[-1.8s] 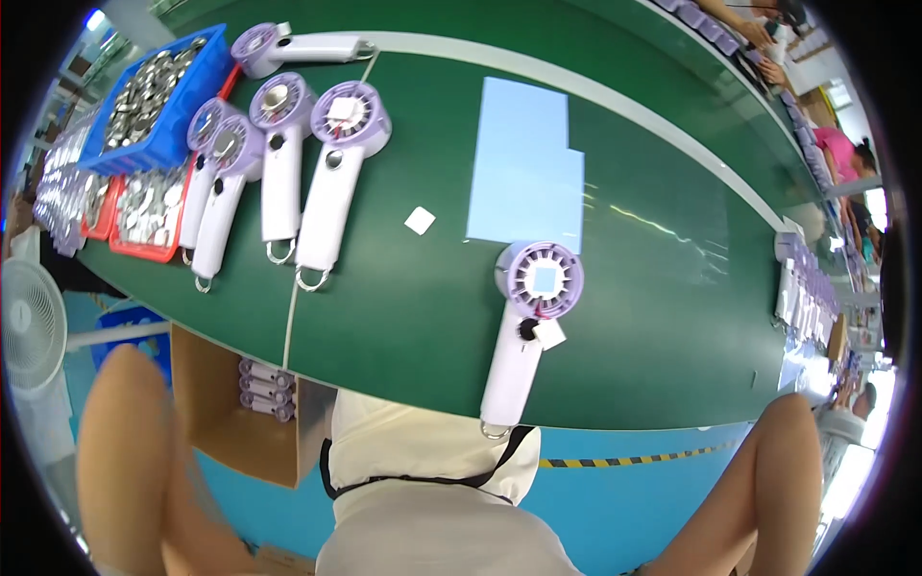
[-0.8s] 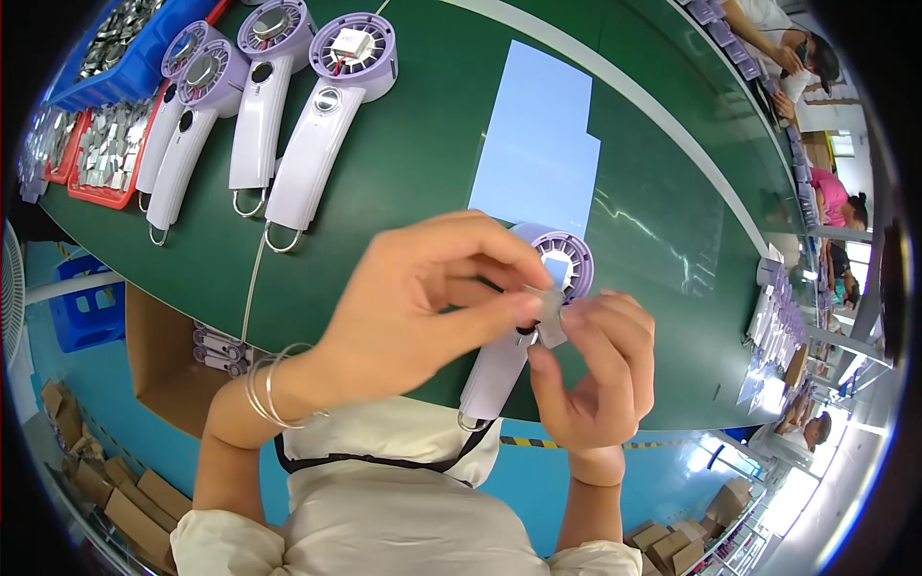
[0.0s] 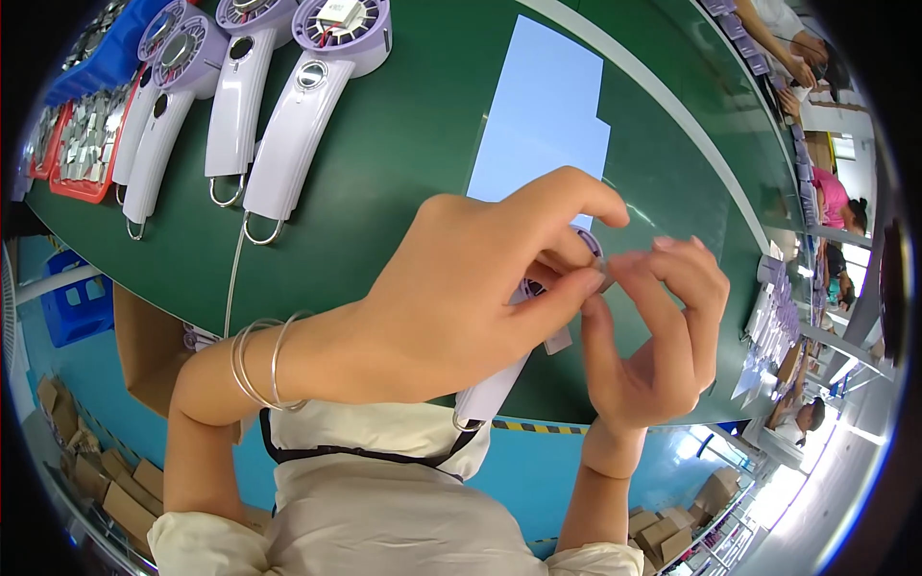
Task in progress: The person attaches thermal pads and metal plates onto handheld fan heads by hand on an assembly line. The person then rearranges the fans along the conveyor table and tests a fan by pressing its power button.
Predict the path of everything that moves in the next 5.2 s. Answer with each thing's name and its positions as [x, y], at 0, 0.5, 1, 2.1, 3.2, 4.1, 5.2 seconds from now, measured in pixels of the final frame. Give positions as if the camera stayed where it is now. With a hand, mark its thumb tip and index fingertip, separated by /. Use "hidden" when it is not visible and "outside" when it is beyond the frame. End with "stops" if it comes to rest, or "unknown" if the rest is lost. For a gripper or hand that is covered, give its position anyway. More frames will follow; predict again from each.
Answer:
purple handheld fan: [506, 370] [521, 319] [525, 329] [523, 317] [515, 311] stops
small square metal plate: [602, 276] [606, 302] [606, 305] [557, 288] [602, 287] [599, 288] [603, 296]
small blue thermal pad: hidden hidden hidden hidden hidden [542, 287] [561, 275]
left hand: [573, 278]/[601, 220] [527, 331]/[607, 223] [526, 321]/[591, 232] [526, 314]/[569, 230] [530, 317]/[569, 232] [515, 320]/[571, 231] [517, 311]/[570, 226]
right hand: [585, 290]/[613, 268] [568, 294]/[589, 266] [566, 295]/[579, 266] [644, 214]/[659, 184] [621, 140]/[624, 140] [556, 285]/[596, 261] [569, 270]/[618, 241]

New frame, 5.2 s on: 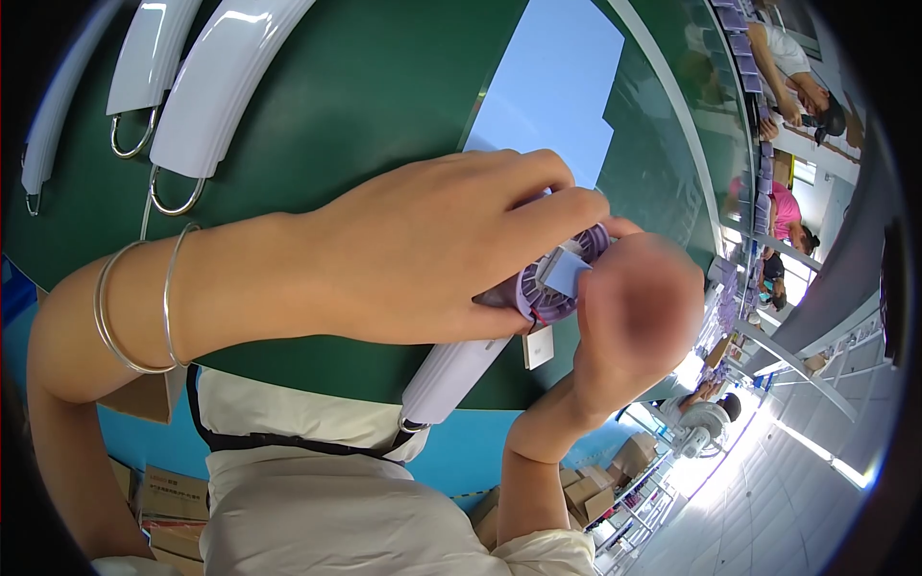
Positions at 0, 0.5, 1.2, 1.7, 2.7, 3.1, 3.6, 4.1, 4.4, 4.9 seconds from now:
white wired cooling chip: [539, 347] [539, 347] [538, 348] [562, 319] [564, 277] [563, 271] [556, 281] stops
blue thermal pad sheet: [552, 86] [552, 86] [552, 86] [552, 86] [552, 86] [552, 86] [528, 83] [518, 85] stops
right hand: [578, 269]/[639, 249] [572, 273]/[629, 253] [571, 328]/[624, 270] [534, 346]/[575, 306] [518, 296]/[572, 259] [518, 289]/[575, 249] [499, 292]/[572, 245] [508, 286]/[575, 251] [512, 295]/[574, 253] [515, 302]/[577, 244]

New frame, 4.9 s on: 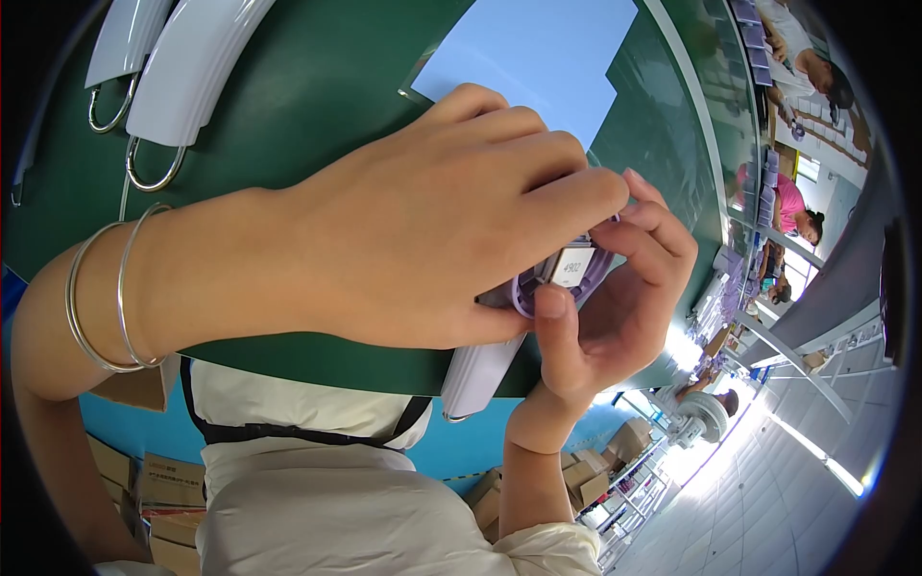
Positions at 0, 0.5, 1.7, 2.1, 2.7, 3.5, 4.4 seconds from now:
purple handheld fan: [513, 302] [514, 301] [533, 301] [527, 302] [525, 298] stops
left hand: [492, 292]/[596, 213] [493, 293]/[591, 211] [496, 277]/[585, 195] [496, 273]/[581, 189] [481, 278]/[569, 189] [490, 270]/[579, 180] [529, 279]/[602, 196]
right hand: [526, 286]/[595, 225] [526, 274]/[597, 224] [534, 278]/[581, 246] [529, 267]/[583, 246] [531, 261]/[576, 245] [534, 256]/[589, 243] [611, 72]/[634, 48]

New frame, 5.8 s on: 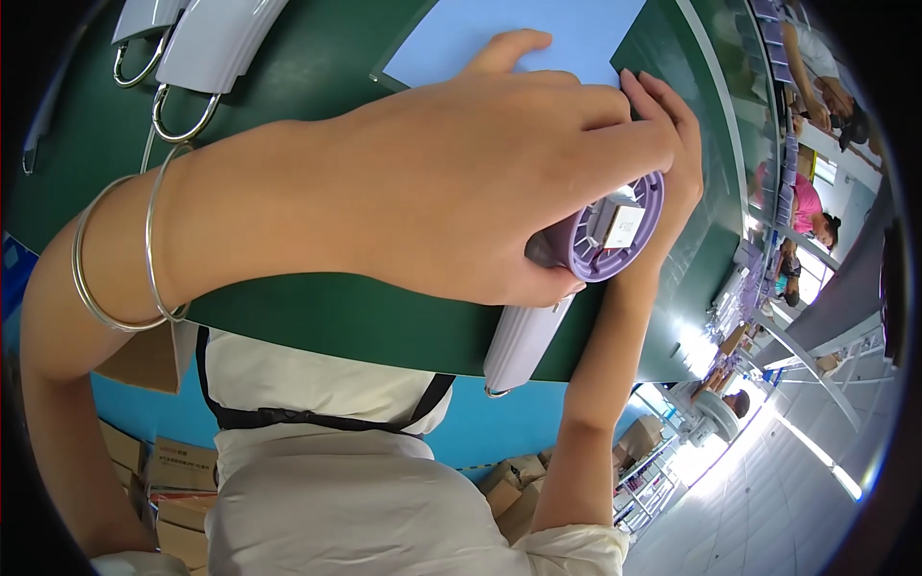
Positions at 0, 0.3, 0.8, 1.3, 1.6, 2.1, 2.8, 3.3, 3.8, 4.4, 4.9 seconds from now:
small blue thermal pad: hidden hidden hidden [682, 118] [712, 186] [662, 272] [626, 246] [627, 242] [626, 241] [629, 235] [624, 231]
blue thermal pad sheet: [527, 22] [528, 22] [495, 45] [536, 13] stops
left hand: [564, 257]/[667, 184] [540, 249]/[636, 181] [549, 258]/[641, 190] [561, 267]/[649, 197] [529, 260]/[628, 185] [558, 251]/[626, 191] [533, 272]/[642, 187] [553, 265]/[646, 194] [562, 264]/[671, 196] [562, 261]/[660, 196] [554, 267]/[651, 191]
right hand: [610, 107]/[624, 80] [610, 107]/[622, 89] [622, 99]/[625, 86] [695, 132]/[699, 124] [734, 192]/[734, 180] [678, 278]/[714, 256] [642, 234]/[689, 244] [645, 228]/[693, 241] [647, 225]/[693, 242] [638, 224]/[685, 242] [619, 228]/[666, 208]

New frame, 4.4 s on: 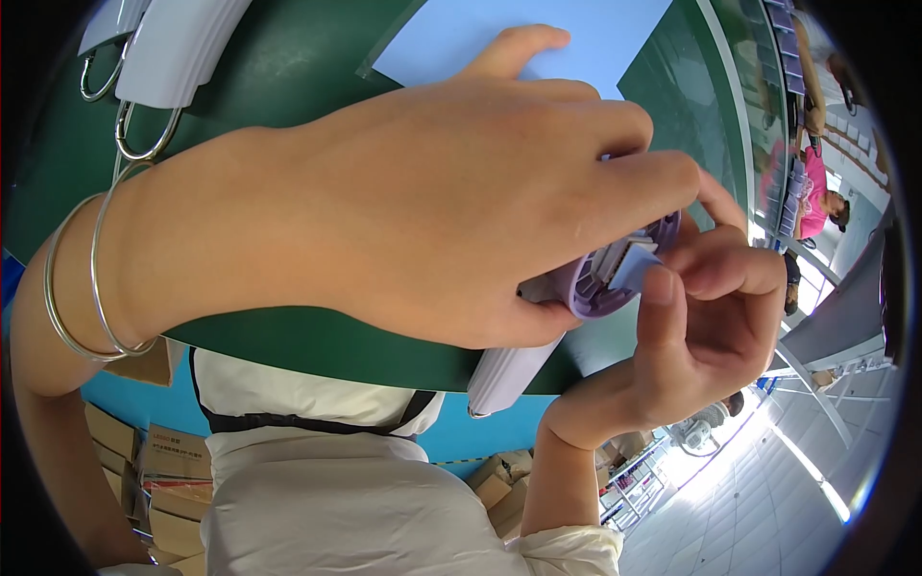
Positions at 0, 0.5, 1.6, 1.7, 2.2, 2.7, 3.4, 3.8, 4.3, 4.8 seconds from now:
purple handheld fan: [558, 304] [553, 305] [540, 189] [540, 187] [533, 189] [525, 173] [498, 202] [513, 232] [639, 319] [639, 319]
small blue thermal pad: [635, 268] [630, 261] [598, 129] [598, 128] [591, 128] [578, 108] [552, 108] [572, 140] [699, 225] [699, 225]
right hand: [646, 257]/[695, 277] [624, 257]/[678, 237] [647, 172]/[666, 138] [631, 166]/[649, 134] [610, 163]/[640, 137] [608, 152]/[643, 127] [593, 140]/[645, 110] [608, 164]/[661, 140] [462, 451]/[588, 510] [511, 395]/[584, 406]

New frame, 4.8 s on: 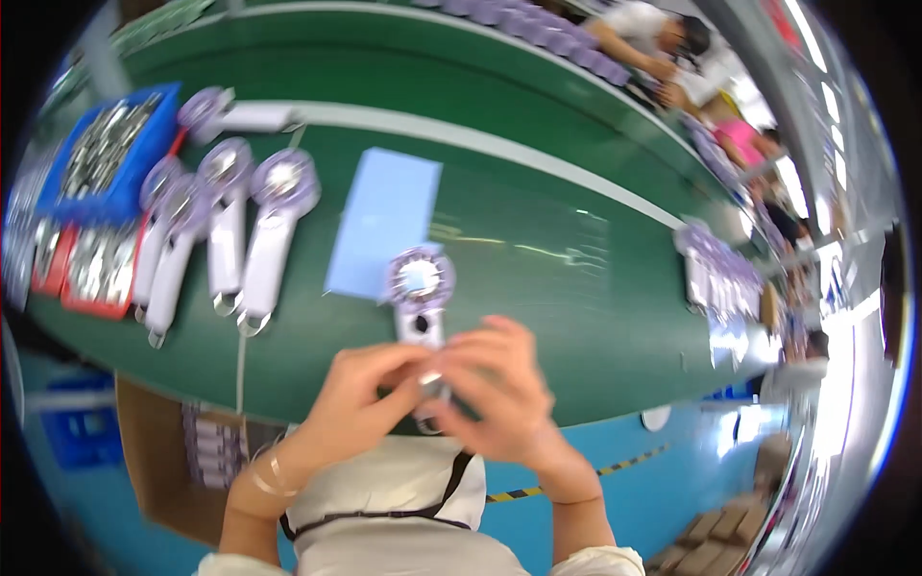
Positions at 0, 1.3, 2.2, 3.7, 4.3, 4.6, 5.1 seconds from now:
purple handheld fan: [421, 320] [379, 328] [302, 263] stops
round silver metal cap: [431, 379] [365, 283] hidden [312, 211] stops
left hand: [421, 379]/[434, 355] [445, 386]/[442, 365] [365, 301]/[390, 253] outside/[484, 544] outside unknown
right hand: [434, 398]/[435, 367] [432, 296]/[440, 268] [534, 253]/[548, 226] [520, 254]/[533, 225] stops

